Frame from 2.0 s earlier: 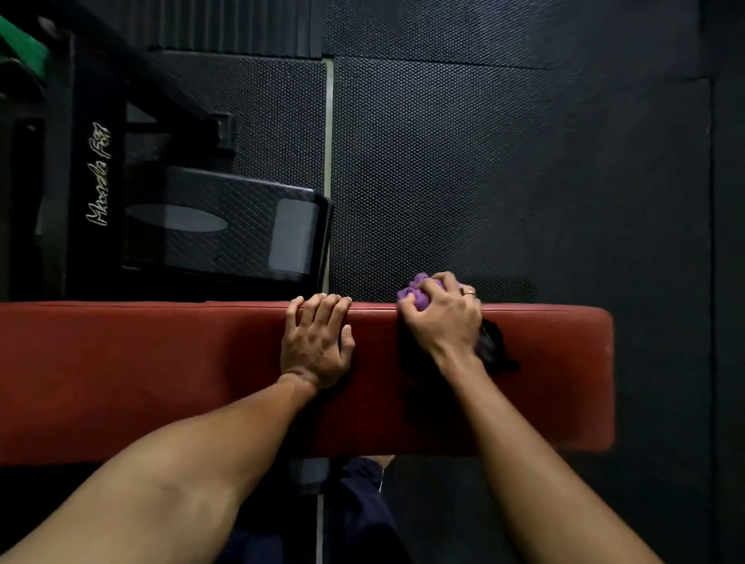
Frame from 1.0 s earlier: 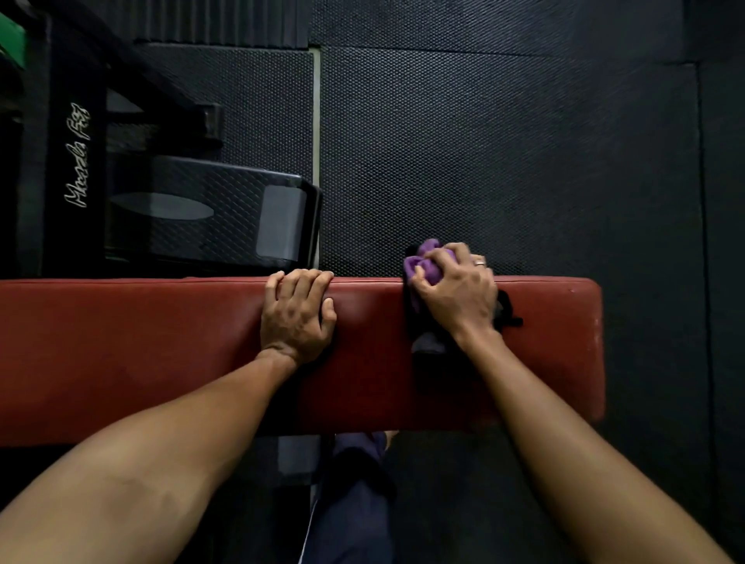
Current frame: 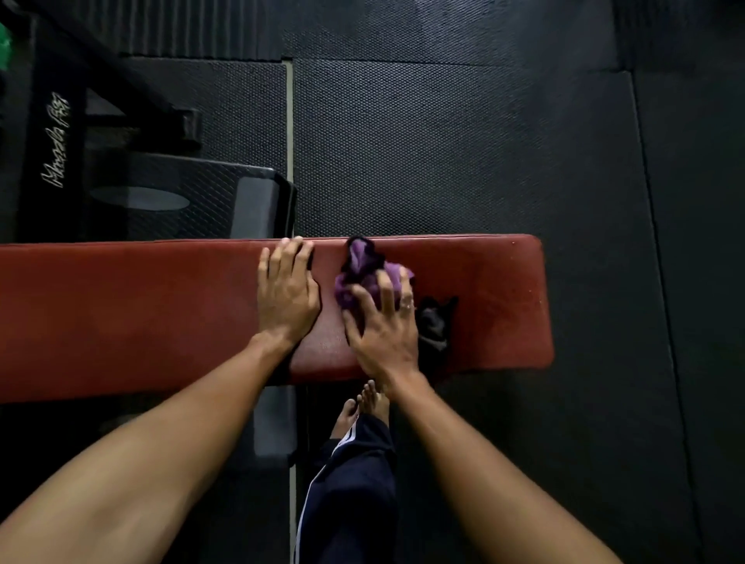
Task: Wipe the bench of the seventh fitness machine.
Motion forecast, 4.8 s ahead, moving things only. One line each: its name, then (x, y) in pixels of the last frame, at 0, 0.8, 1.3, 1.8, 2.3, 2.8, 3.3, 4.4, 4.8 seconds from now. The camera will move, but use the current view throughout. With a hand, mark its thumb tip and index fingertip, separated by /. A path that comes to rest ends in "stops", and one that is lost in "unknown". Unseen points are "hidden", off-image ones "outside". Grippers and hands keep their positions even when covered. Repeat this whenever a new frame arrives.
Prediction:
purple and black cleaning cloth: (377, 286) (475, 325) (467, 345) (458, 365) (455, 324) (480, 310) (472, 272) (475, 234) (488, 246)
left hand: (306, 274)/(306, 244) (355, 308)/(359, 274) (359, 315)/(373, 282) (358, 317)/(373, 282) (388, 292)/(390, 269) (423, 266)/(420, 237) stops
right hand: (349, 311)/(358, 290) (440, 341)/(466, 321) unknown

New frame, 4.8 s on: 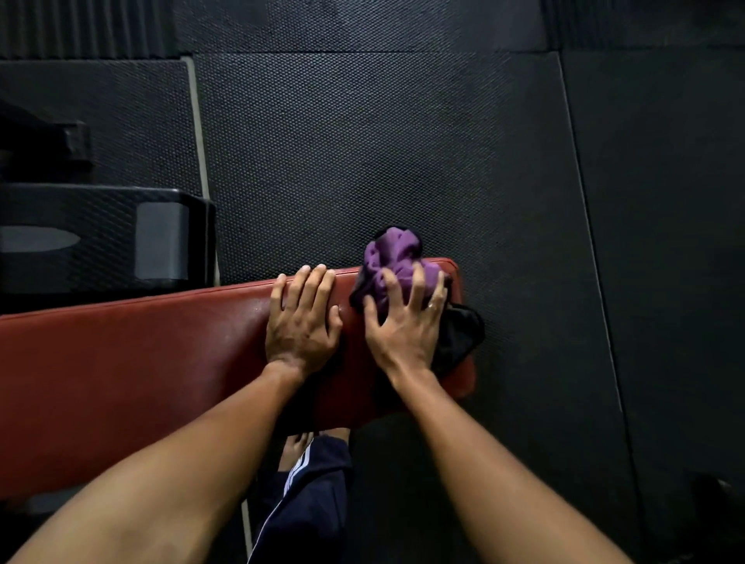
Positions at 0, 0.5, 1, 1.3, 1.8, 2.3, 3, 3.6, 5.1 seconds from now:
purple and black cleaning cloth: (402, 277) (444, 260) (455, 293) (469, 321) (481, 349) (488, 357) (465, 386) outside hidden
left hand: (332, 307)/(325, 271) (375, 323)/(368, 282) (375, 326)/(368, 283) (377, 327)/(369, 284) (378, 331)/(368, 289) (377, 341)/(374, 297) (377, 358)/(373, 321) (676, 393)/(628, 341) unknown
right hand: (372, 302)/(388, 279) (438, 255)/(459, 249) (441, 297)/(471, 294) (455, 336)/(475, 331) (453, 358)/(473, 359) (478, 362)/(495, 374) (437, 425)/(476, 382) outside unknown

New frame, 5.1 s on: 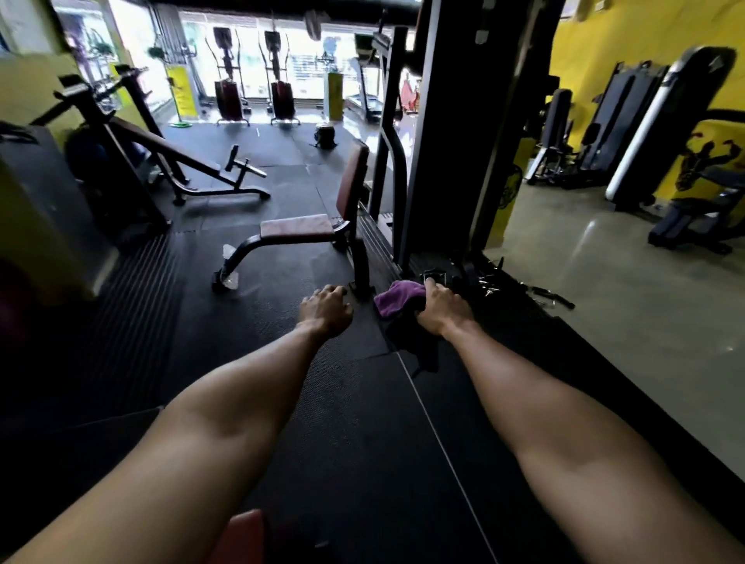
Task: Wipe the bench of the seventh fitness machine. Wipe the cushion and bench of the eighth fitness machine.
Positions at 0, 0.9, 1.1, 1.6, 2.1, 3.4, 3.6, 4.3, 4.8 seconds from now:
purple and black cleaning cloth: (404, 306) (341, 217) (316, 205) (238, 197) (193, 179) (155, 150) (162, 144) (199, 129) (236, 126)
left hand: (351, 301)/(345, 288) (300, 214)/(293, 212) (279, 199)/(270, 197) (192, 195)/(184, 196) (147, 186)/(142, 186) (124, 144)/(125, 144) (137, 137)/(139, 138) (179, 124)/(183, 125) (224, 119)/(230, 120)
right hand: (416, 308)/(426, 288) (352, 208)/(335, 196) (324, 196)/(307, 185) (240, 187)/(225, 179) (195, 172)/(184, 167) (155, 145)/(154, 142) (162, 139)/(162, 136) (201, 127)/(203, 124) (239, 123)/(243, 121)

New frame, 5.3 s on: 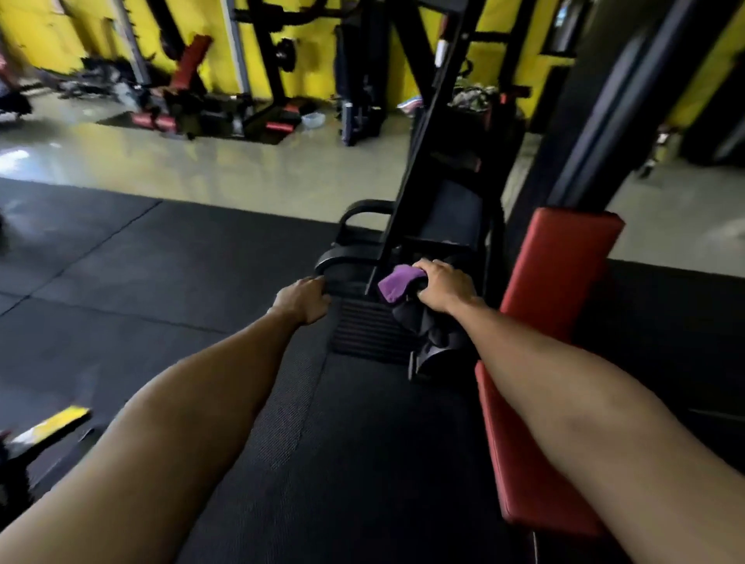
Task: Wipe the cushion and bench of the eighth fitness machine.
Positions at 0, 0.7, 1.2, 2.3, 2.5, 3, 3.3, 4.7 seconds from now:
purple and black cleaning cloth: (407, 293) (501, 249) (530, 221) (570, 211) (590, 211) (578, 204) (604, 212) (616, 231)
left hand: (329, 297)/(326, 285) (442, 225)/(448, 220) (494, 206)/(504, 204) (559, 207)/(567, 211) (564, 209)/(574, 210) (564, 209)/(578, 208) (574, 209)/(590, 206) (586, 215)/(604, 209)
right hand: (421, 295)/(414, 269) (514, 242)/(519, 226) (540, 222)/(553, 205) (568, 208)/(585, 204) (588, 212)/(605, 207) (567, 206)/(581, 207) (600, 212)/(609, 209) (607, 228)/(621, 238)

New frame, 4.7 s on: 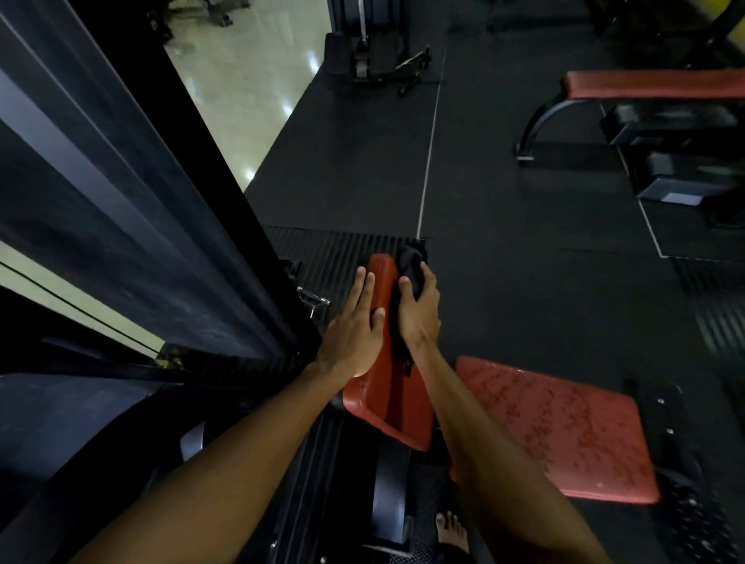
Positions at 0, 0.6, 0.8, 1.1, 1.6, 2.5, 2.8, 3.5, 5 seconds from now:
purple and black cleaning cloth: (407, 270) (405, 317) (401, 343) (400, 359) (402, 396) (406, 421) (413, 431) (408, 372) (417, 314)
left hand: (381, 306)/(370, 270) (381, 307)/(371, 273) (375, 310)/(370, 278) (371, 328)/(363, 295) (368, 353)/(362, 317) (369, 354)/(363, 319) (369, 354)/(363, 319) (382, 342)/(374, 296) (398, 300)/(396, 259)
right hand: (405, 282)/(418, 267) (394, 308)/(404, 301) (389, 348)/(400, 338) (395, 338)/(407, 332) (398, 379)/(416, 376) (389, 408)/(414, 427) (399, 408)/(417, 428) (419, 333)/(406, 344) (414, 313)/(417, 297)

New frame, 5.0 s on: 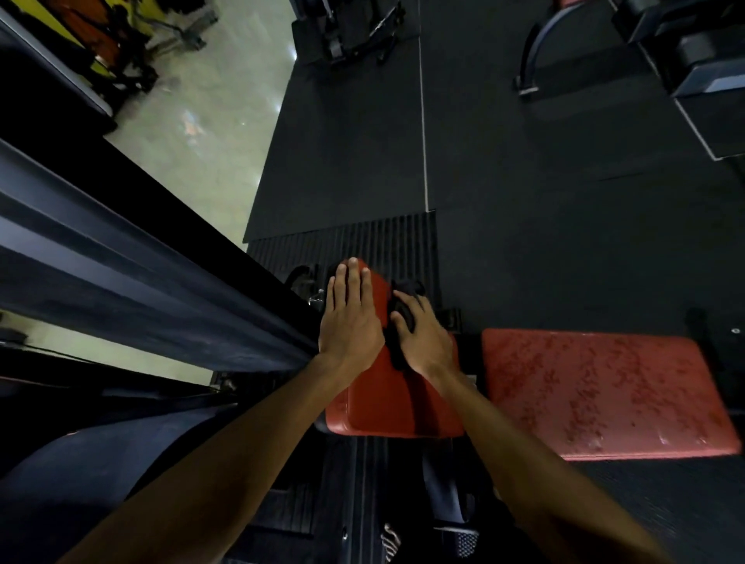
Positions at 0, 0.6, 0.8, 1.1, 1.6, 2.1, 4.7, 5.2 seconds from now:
purple and black cleaning cloth: (404, 312) (406, 312) (418, 309) (412, 308) (408, 312) (421, 345) (402, 438) (430, 443)
left hand: (373, 306)/(361, 263) (381, 297)/(368, 259) (377, 297)/(367, 258) (377, 297)/(368, 257) (383, 299)/(369, 259) (377, 310)/(376, 269) unknown
right hand: (398, 312)/(402, 293) (400, 281)/(393, 280) (393, 275)/(395, 286) (384, 276)/(384, 286) (397, 294)/(404, 289) (415, 312)/(421, 301) (412, 420)/(433, 434) (445, 422)/(467, 432)

